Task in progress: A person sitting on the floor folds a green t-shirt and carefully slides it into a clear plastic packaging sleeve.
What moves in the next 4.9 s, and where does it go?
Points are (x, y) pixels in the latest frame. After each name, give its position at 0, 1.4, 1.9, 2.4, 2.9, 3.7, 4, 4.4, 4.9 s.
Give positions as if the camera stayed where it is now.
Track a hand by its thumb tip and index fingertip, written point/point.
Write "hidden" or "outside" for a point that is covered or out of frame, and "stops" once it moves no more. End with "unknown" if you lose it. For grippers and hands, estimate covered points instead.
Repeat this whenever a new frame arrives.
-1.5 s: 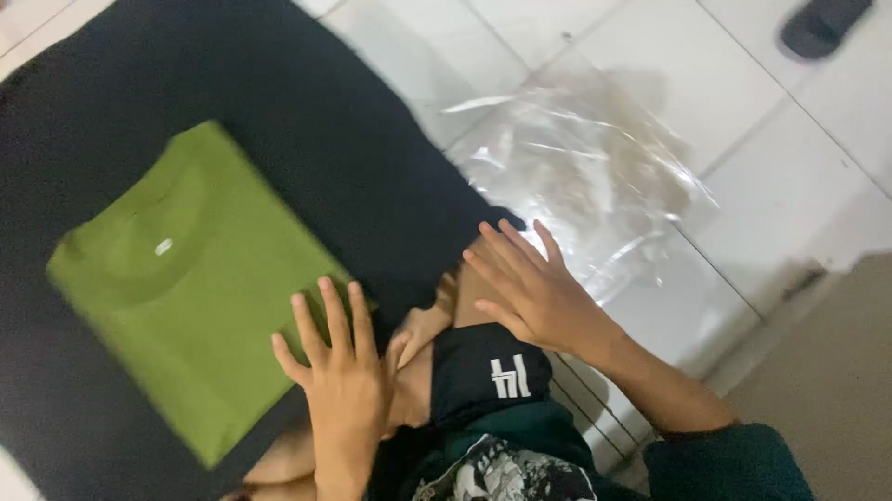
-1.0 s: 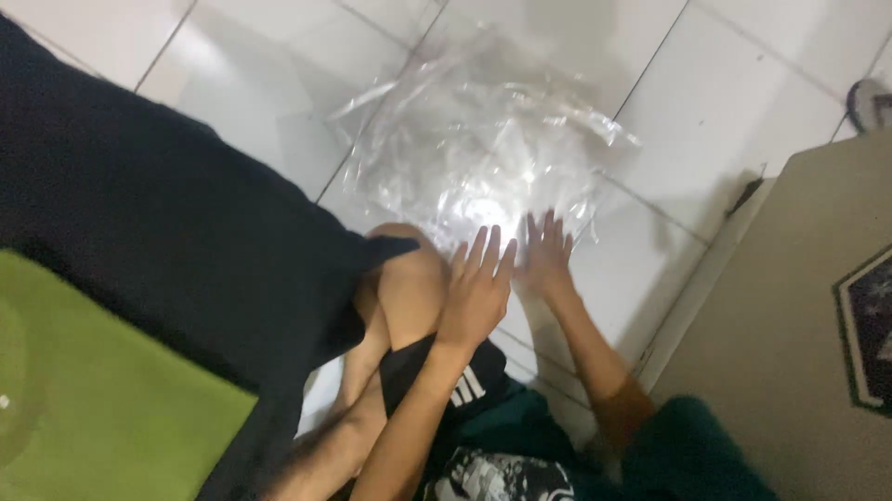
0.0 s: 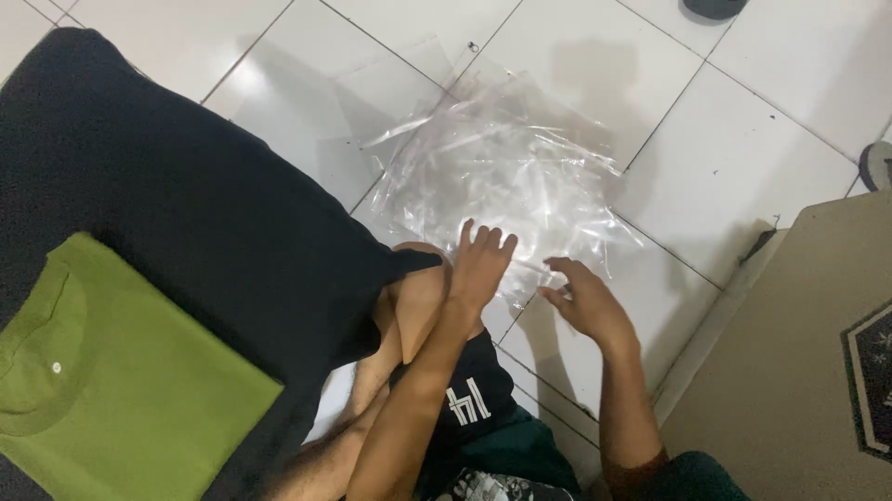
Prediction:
clear plastic sleeve: (499, 202) (457, 185) (185, 416) (133, 410) outside outside outside outside outside
left hand: (496, 250)/(507, 245) (462, 236)/(458, 191) outside outside outside (42, 434)/outside outside outside (3, 376)/outside
right hand: (543, 291)/(545, 264) (444, 301)/(442, 226) (144, 350)/(89, 272) (22, 256)/(28, 245) (51, 124)/(58, 150) (27, 324)/(13, 321) outside/(19, 300) outside (45, 255)/outside

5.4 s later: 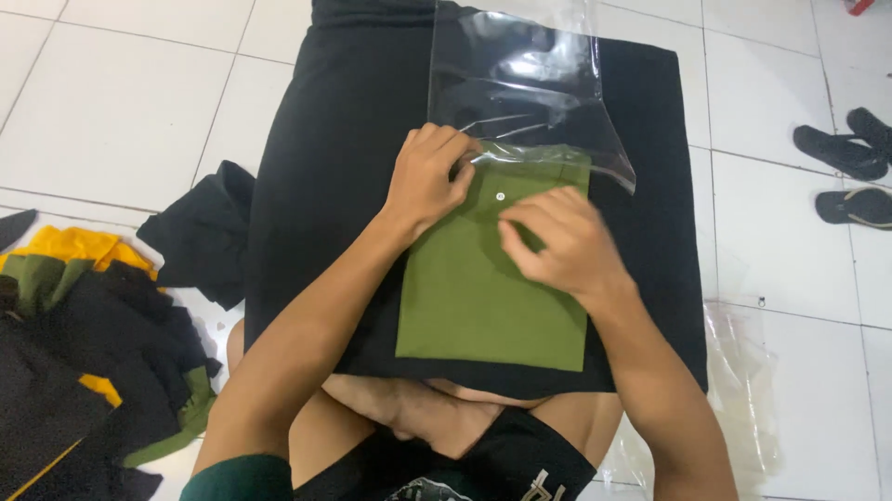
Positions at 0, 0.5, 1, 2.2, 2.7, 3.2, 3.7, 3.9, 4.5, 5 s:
clear plastic sleeve: (519, 86) (538, 107) (581, 163) (543, 248) (554, 267) (580, 256) (562, 261) (567, 265) (514, 219) (502, 189)
left hand: (466, 160)/(471, 158) (475, 167)/(475, 151) (544, 250)/(543, 241) (390, 92)/(419, 82) (427, 114)/(441, 112) (431, 115)/(446, 114) (431, 113)/(445, 113) (433, 111)/(446, 111) (349, 65)/(362, 56) (343, 59)/(332, 28)
right hand: (501, 221)/(504, 222) (493, 210)/(510, 173) (560, 193)/(571, 156) (486, 243)/(511, 164) (490, 238)/(508, 176) (525, 179)/(541, 152) (523, 157)/(536, 109) (455, 216)/(452, 153) (452, 250)/(447, 192) (476, 253)/(502, 157)

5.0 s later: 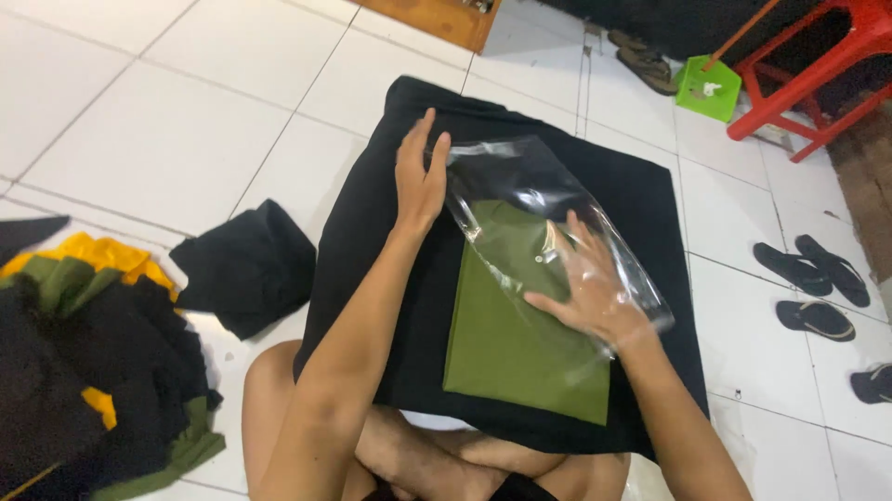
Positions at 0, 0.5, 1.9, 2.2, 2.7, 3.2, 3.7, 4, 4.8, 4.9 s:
green t-shirt: (530, 309) (530, 309) (530, 309) (530, 309) (530, 309) (530, 309) (530, 309) (530, 309) (630, 355) (635, 357)
clear plastic sleeve: (551, 250) (562, 161) (501, 155) (503, 147) (494, 146) (489, 142) (490, 146) (492, 145) (485, 144) (483, 144)
left hand: (442, 133)/(430, 110) (557, 283)/(559, 218) (476, 180)/(493, 177) (467, 176)/(482, 171) (476, 167)/(475, 172) (459, 153)/(456, 161) (461, 157)/(458, 163) (465, 161)/(464, 166) stops
right hand: (521, 303)/(548, 226) (515, 189)/(575, 110) (507, 226)/(532, 161) (501, 225)/(513, 187) (586, 324)/(619, 315) (595, 312)/(608, 316) (666, 352)/(692, 327) (678, 362)/(717, 340) (660, 377)/(690, 323) (648, 368)/(688, 326)

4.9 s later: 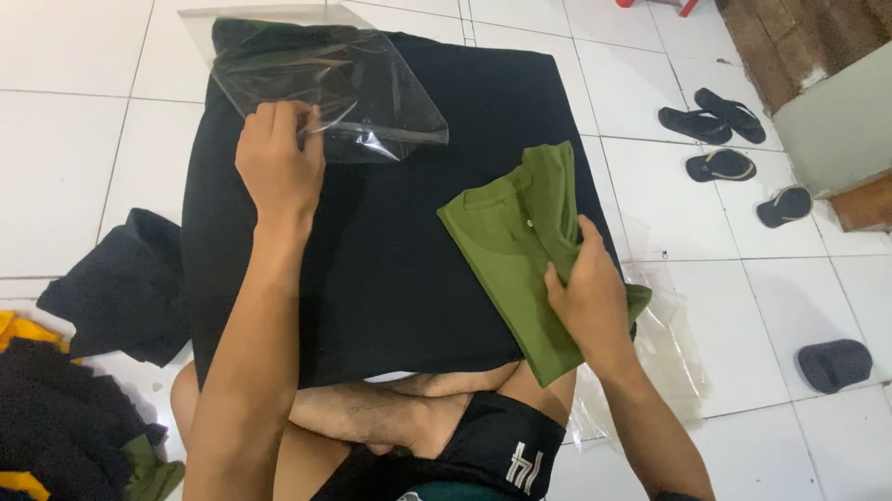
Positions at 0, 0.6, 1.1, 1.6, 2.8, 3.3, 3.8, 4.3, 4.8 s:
green t-shirt: (544, 262) (541, 262) (526, 264) (514, 262) (514, 265) (548, 255) (515, 228) (522, 216) (524, 221)
clear plastic sleeve: (318, 81) (320, 90) (326, 99) (331, 106) (329, 108) (328, 109) (329, 105) (328, 104) (336, 114)
right hand: (557, 269)/(583, 216) (542, 243)/(561, 234) (500, 242)/(520, 267) (472, 265)/(486, 287) (494, 273)/(459, 264) (547, 250)/(540, 244) (573, 236)/(552, 252) (545, 239)/(548, 230) (521, 251)/(528, 203)

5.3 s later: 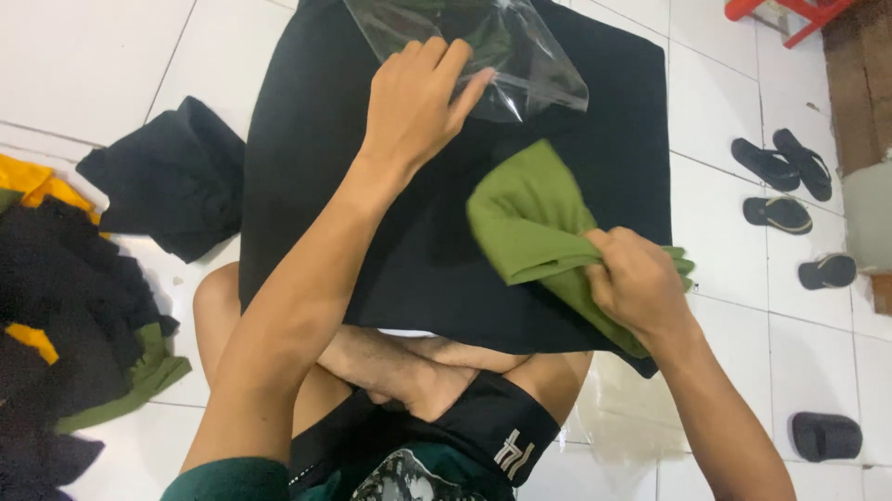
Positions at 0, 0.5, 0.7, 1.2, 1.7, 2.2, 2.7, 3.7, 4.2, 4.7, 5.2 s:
green t-shirt: (569, 244) (596, 189) (578, 215) (545, 221) (544, 157) (567, 177) (553, 203) (534, 174) (477, 126) (510, 172) (516, 211)
clear plastic sleeve: (474, 53) (494, 59) (499, 65) (465, 70) (458, 80) (475, 103) (504, 114) (490, 97) (487, 140) (544, 194) (541, 219)
left hand: (490, 71)/(457, 70) (522, 116)/(494, 122) (526, 123)/(512, 130) (518, 125)/(530, 134) (561, 220)/(546, 164) (353, 14)/(302, 2) (393, 60)/(373, 14) (496, 224)/(486, 197) (527, 285)/(520, 263) (456, 263)/(444, 253) (351, 180)/(343, 153)
right hand: (604, 262)/(583, 243) (609, 172)/(614, 165) (581, 174)/(582, 173) (549, 172)/(552, 162) (534, 135)/(546, 102) (578, 169)/(591, 139) (562, 163)/(568, 151) (534, 152)/(543, 134) (464, 101)/(490, 94) (519, 176)/(529, 164) (513, 241)/(497, 243)

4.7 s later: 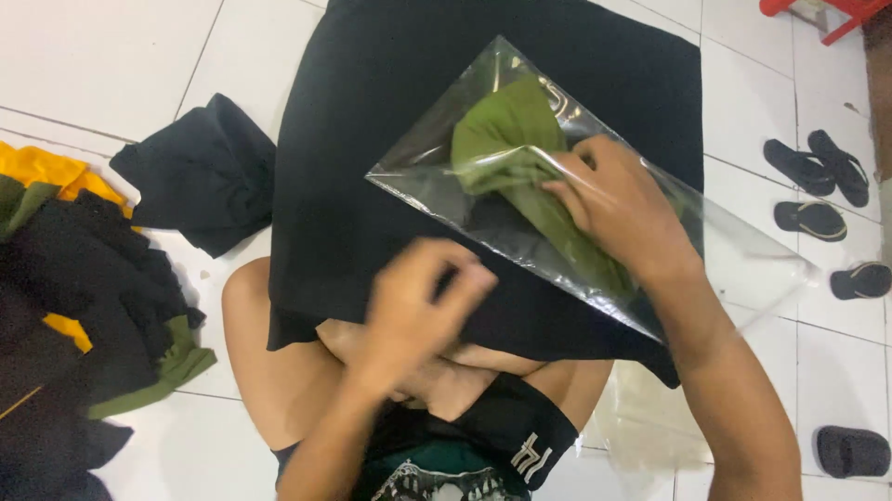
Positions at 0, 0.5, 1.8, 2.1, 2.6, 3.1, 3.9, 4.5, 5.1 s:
green t-shirt: (544, 178) (549, 219) (518, 184) (518, 187) (508, 181) (511, 186) (512, 193) (524, 186) (516, 189)
clear plastic sleeve: (578, 202) (576, 228) (551, 210) (551, 211) (539, 202) (558, 211) (558, 223) (557, 219) (549, 211)
left hand: (489, 273)/(476, 262) (382, 184)/(375, 157) (364, 167)/(352, 164) (363, 168)/(353, 172) (358, 168)/(344, 164) (354, 170)/(344, 173) (349, 177)/(344, 173) (351, 172)/(341, 180) (340, 175)/(337, 180)
right hand: (552, 183)/(564, 171) (546, 250)/(527, 251) (455, 221)/(429, 192) (449, 231)/(420, 209) (459, 195)/(461, 122) (444, 152)/(459, 99) (517, 178)/(534, 128) (463, 264)/(442, 200) (547, 316)/(531, 256)

